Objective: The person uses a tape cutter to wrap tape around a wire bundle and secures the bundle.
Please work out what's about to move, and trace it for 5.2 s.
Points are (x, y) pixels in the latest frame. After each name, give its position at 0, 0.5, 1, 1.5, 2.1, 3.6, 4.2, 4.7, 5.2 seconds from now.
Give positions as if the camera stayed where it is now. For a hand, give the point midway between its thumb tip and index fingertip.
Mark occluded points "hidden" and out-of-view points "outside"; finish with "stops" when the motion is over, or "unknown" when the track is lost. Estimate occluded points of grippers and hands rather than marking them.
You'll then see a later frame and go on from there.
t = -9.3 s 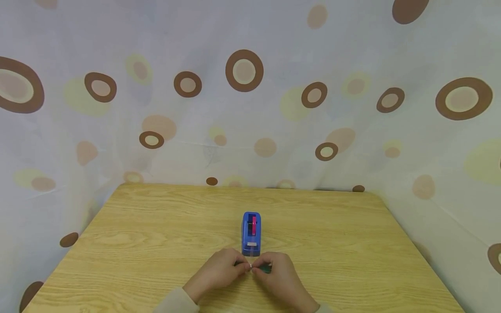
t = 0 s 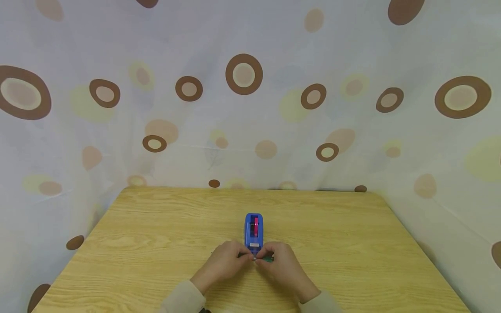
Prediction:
left hand: (259, 255) (259, 255) (258, 254) (260, 252) (260, 252) (259, 248) (260, 248) (259, 245) (258, 239)

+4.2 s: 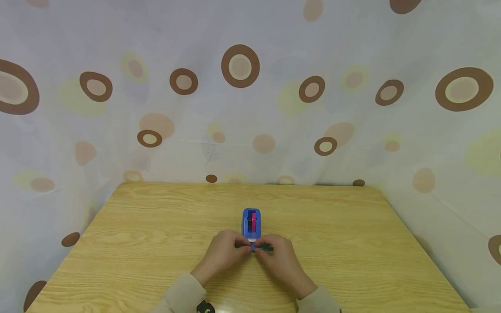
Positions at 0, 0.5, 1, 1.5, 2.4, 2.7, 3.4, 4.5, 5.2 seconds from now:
green wire bundle: (254, 248) (254, 247) (253, 248) (253, 248) (253, 249) (253, 251) (252, 250) (252, 243) (253, 235)
left hand: (257, 244) (257, 241) (255, 235) (256, 234) (257, 235) (256, 235) (255, 235) (253, 234) (259, 234)

